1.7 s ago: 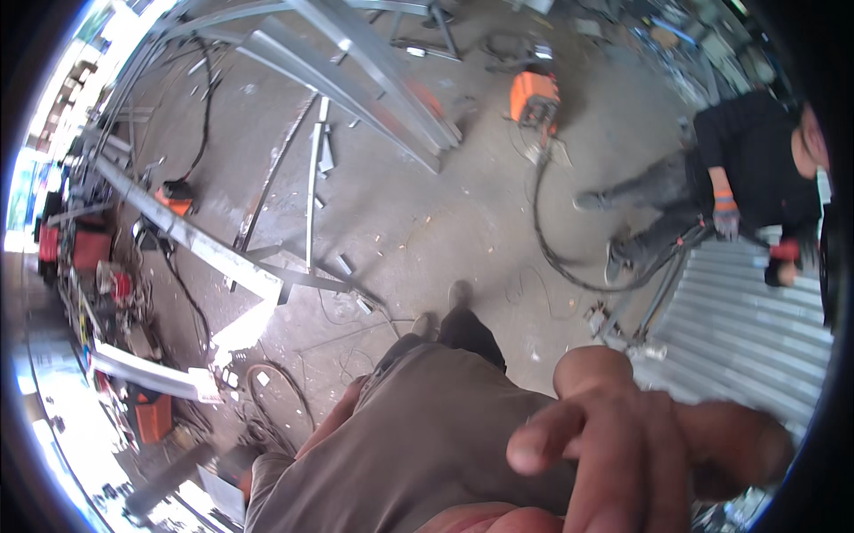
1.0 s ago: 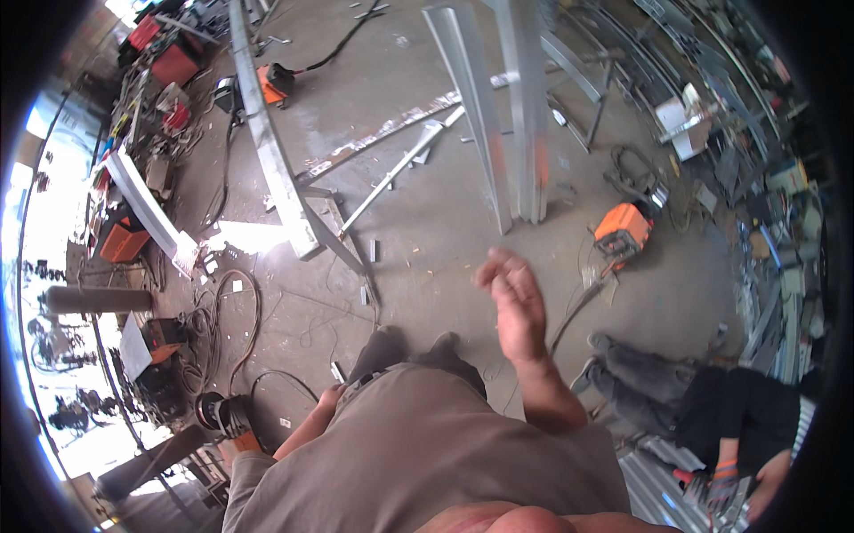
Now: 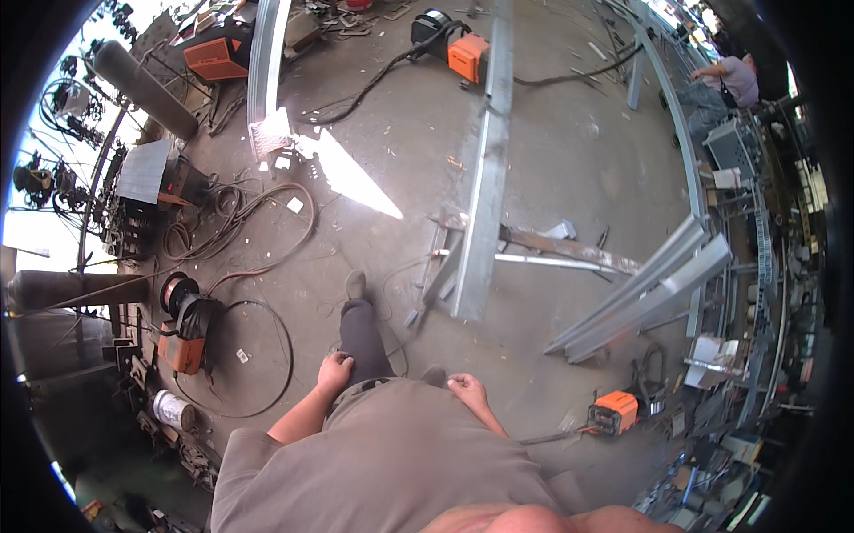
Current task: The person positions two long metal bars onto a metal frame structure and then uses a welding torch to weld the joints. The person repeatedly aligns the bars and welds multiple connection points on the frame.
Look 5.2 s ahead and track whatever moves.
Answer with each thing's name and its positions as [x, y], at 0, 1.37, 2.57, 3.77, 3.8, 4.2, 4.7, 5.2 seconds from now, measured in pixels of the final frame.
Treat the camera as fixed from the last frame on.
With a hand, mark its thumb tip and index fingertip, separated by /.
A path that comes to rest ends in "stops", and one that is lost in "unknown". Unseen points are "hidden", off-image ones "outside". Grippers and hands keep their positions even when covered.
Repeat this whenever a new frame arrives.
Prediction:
left hand: [351, 359]/[347, 357] [304, 16]/[301, 23] outside outside outside outside outside outside
right hand: [448, 380]/[450, 377] [408, 2]/[415, 7] outside outside outside outside outside outside

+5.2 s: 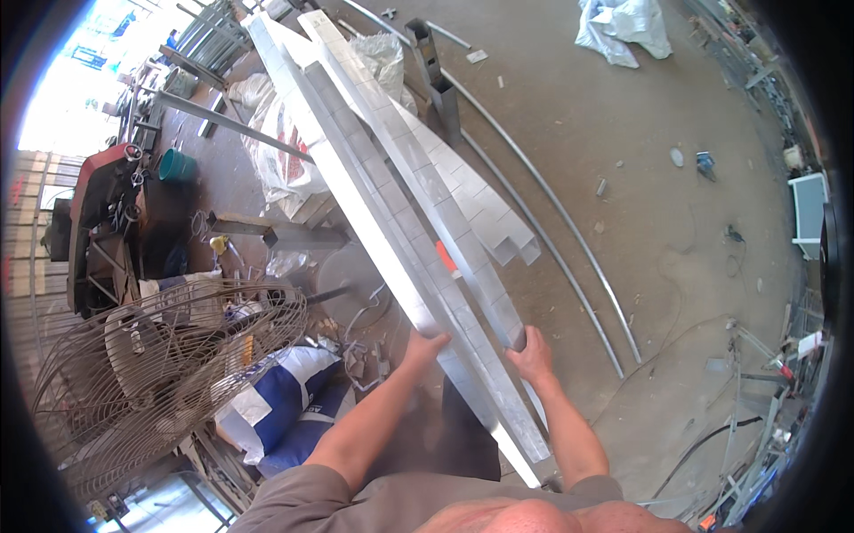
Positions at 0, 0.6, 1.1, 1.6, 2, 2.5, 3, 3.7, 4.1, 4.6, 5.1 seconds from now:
long silver square metal tube: [384, 253] [419, 336] [493, 490] outside outside outside outside outside outside outside outside
long silver square metal tube: [460, 247] [536, 365] [591, 484] outside outside outside outside outside outside outside outside
left hand: [449, 335]/[435, 324] [472, 465]/[470, 435] outside outside outside outside outside outside outside outside outside
right hand: [506, 352]/[524, 329] [513, 525]/[550, 516] outside outside outside outside outside outside outside outside outside

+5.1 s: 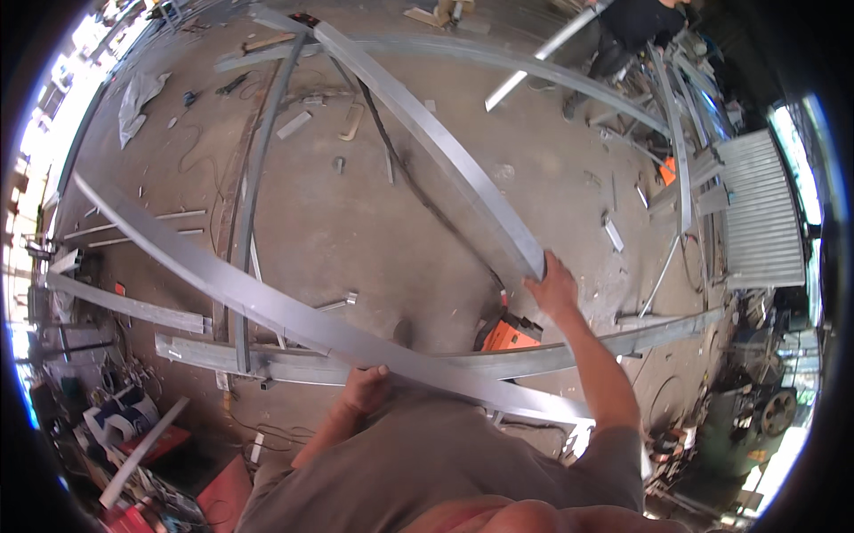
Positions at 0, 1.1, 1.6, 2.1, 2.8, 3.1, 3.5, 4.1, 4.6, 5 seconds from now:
long silver square metal tube: [334, 338] [394, 301] [401, 304] [429, 302] [383, 340] [453, 395] [501, 410] [518, 445] [511, 456] [490, 432]
long silver square metal tube: [507, 224] [533, 174] [538, 188] [560, 198] stops
left hand: [381, 371]/[389, 348] [472, 323]/[468, 319] [454, 317]/[450, 305] [440, 304]/[441, 300] [420, 375]/[423, 363] [396, 360]/[414, 357] [449, 423]/[444, 410] [443, 448]/[447, 434] [477, 473]/[470, 457] [479, 450]/[479, 431]
right hand: [523, 282]/[543, 254] [564, 210]/[572, 188] [556, 202]/[564, 181] [545, 222]/[551, 206] [498, 433]/[506, 398] [508, 441]/[517, 411] [552, 441]/[559, 423] [586, 450]/[589, 433] [581, 442]/[584, 426] [602, 426]/[608, 410]

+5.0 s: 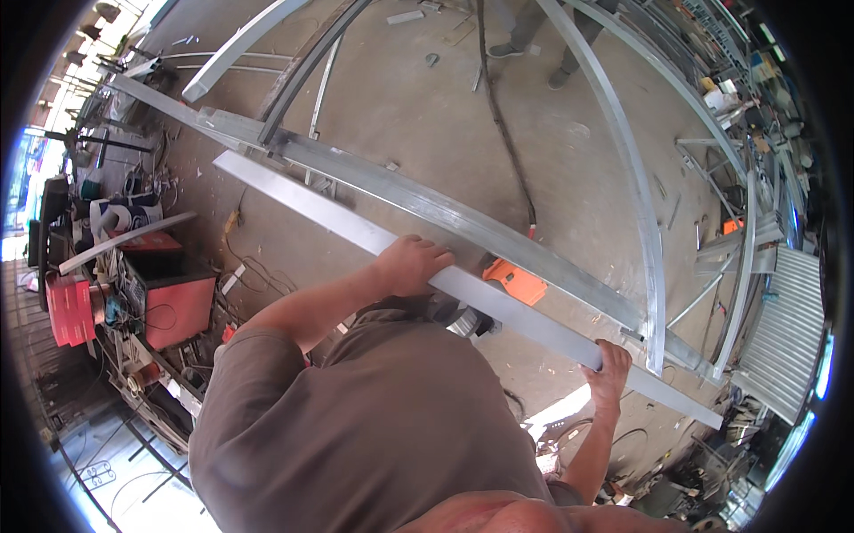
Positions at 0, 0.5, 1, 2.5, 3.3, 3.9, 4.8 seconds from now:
long silver square metal tube: [460, 284] [466, 224] [501, 240] [557, 252] [462, 222] [451, 218] [375, 166]
shorter silver mitred metal tube: [254, 33] [254, 33] [254, 33] [254, 33] [254, 33] [254, 33] [224, 17]
left hand: [438, 292]/[450, 265] [491, 249]/[501, 224] [493, 242]/[501, 220] [494, 233]/[505, 211] [445, 223]/[459, 196] [423, 204]/[425, 166] [241, 113]/[244, 91]
right hand: [582, 366]/[598, 344] [619, 331]/[632, 304] [608, 316]/[618, 293] [594, 292]/[600, 273] [597, 307]/[612, 286] [501, 271]/[520, 241] [358, 188]/[374, 157]

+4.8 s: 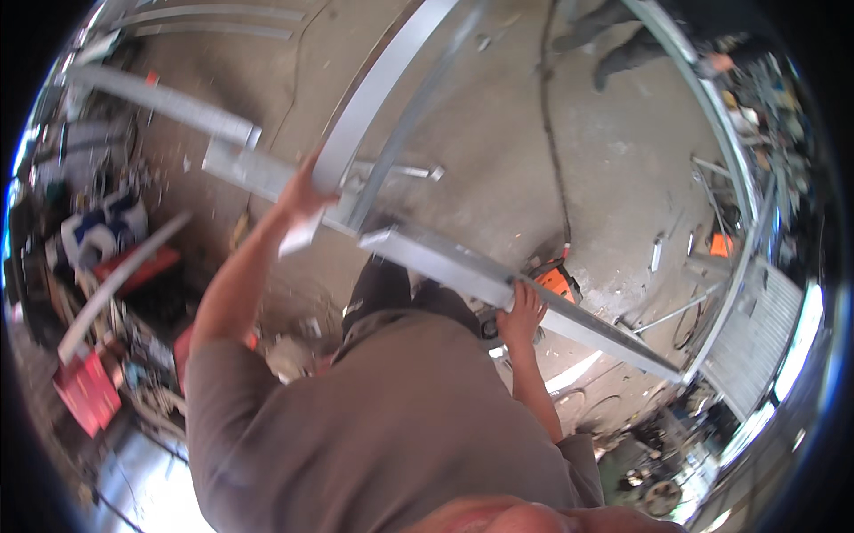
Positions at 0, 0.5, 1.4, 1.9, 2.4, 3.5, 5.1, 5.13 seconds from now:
long silver square metal tube: [520, 293] [523, 310] [518, 302] [511, 294] [514, 295] [515, 297] [560, 316] [560, 316]
shorter silver mitred metal tube: [374, 87] [472, 42] [426, 110] [415, 121] [415, 121] [414, 113] [441, 89] [441, 89]
left hand: [333, 198]/[322, 148] [384, 226]/[375, 172] [420, 169]/[410, 114] [411, 181]/[397, 127] [414, 179]/[397, 131] [402, 188]/[381, 143] [423, 336]/[423, 312] [419, 339]/[418, 315]
right hand: [501, 312]/[519, 282] [500, 314]/[517, 285] [506, 306]/[519, 277] [507, 304]/[518, 276] [505, 305]/[515, 274] [497, 303]/[513, 274] [447, 404]/[445, 398] [444, 402]/[442, 396]

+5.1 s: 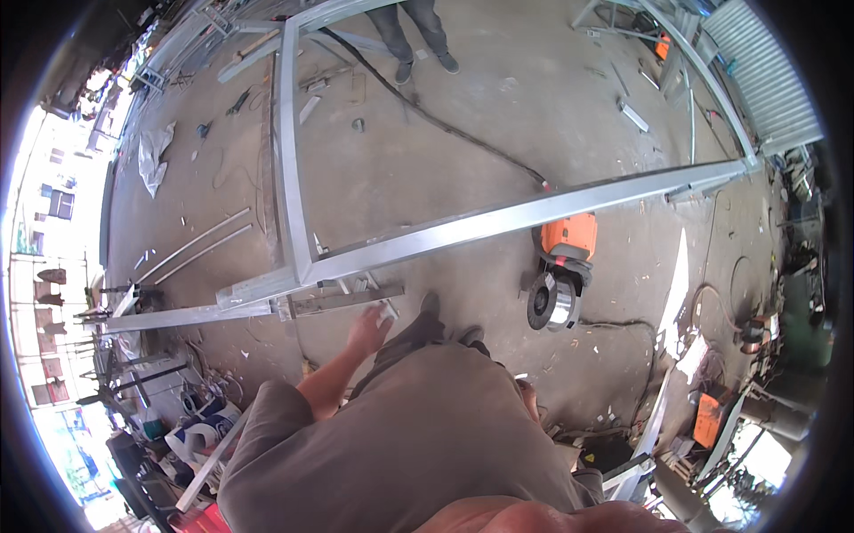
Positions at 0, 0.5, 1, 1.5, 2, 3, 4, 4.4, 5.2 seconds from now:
red and black welding torch: hidden hidden hidden hidden hidden [210, 41] [266, 17] [259, 10] outside
left hand: [391, 321]/[383, 306] [361, 369]/[364, 367] [340, 424]/[349, 424] [257, 420]/[266, 419] [199, 370]/[204, 373] [165, 165]/[170, 166] [266, 31]/[266, 29] [253, 26]/[253, 23] outside
right hand: [515, 384]/[514, 380] [482, 351]/[485, 348] [407, 344]/[411, 339] [240, 352]/[247, 348] [192, 290]/[196, 283] [210, 210]/[214, 212] [246, 54]/[251, 59] [248, 44]/[254, 47] [329, 18]/[335, 21]

